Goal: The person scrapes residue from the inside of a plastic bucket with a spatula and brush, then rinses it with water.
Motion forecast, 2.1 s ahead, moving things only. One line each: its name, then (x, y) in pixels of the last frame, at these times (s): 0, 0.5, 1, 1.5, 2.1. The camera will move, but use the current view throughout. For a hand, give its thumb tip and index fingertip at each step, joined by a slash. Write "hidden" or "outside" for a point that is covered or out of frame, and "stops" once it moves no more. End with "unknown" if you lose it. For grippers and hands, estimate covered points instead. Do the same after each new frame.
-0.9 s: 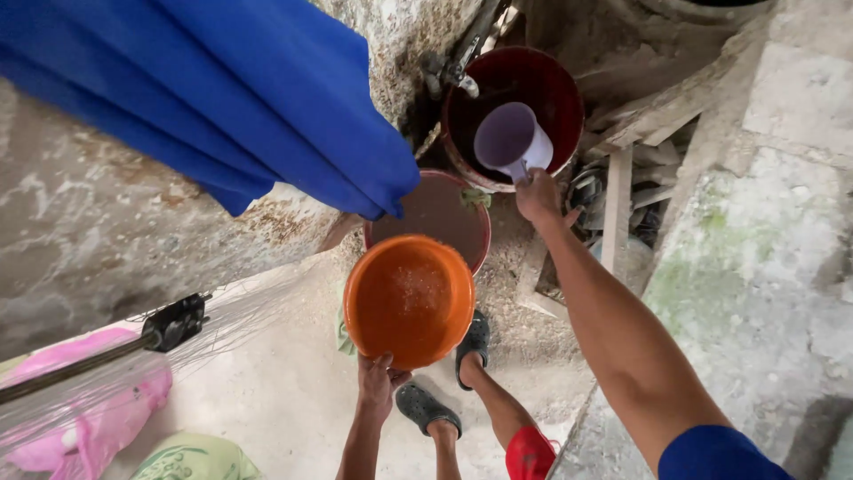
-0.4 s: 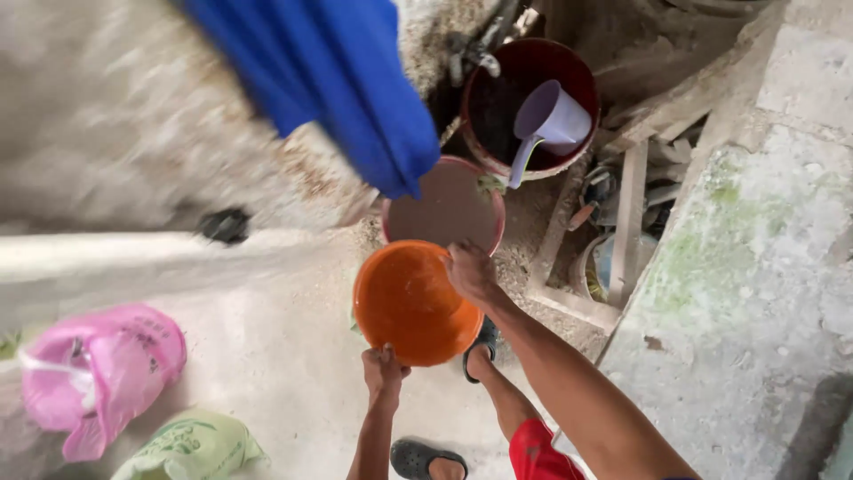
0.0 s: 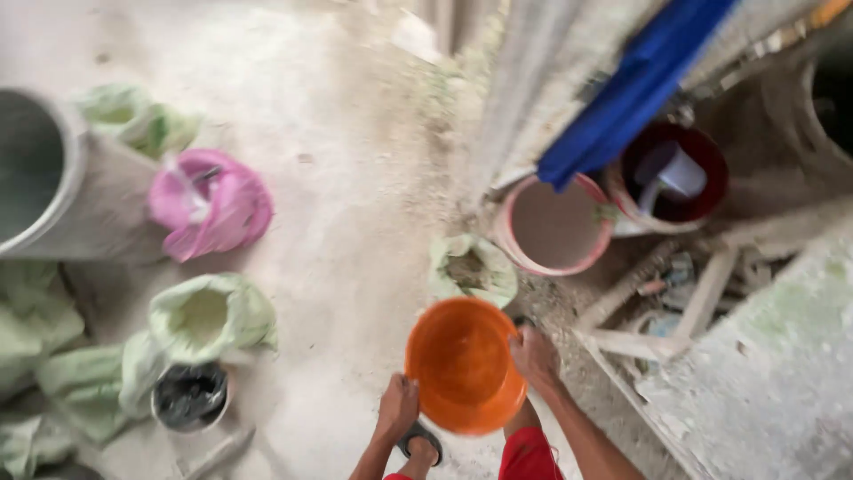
orange plastic basin: (467, 365) outside outside outside (219, 372)
left hand: (413, 377)/(409, 387) outside outside outside (186, 414)/(189, 412)
right hand: (511, 336)/(519, 338) (468, 448)/(478, 444) outside (394, 452)/(407, 446) (246, 345)/(259, 343)

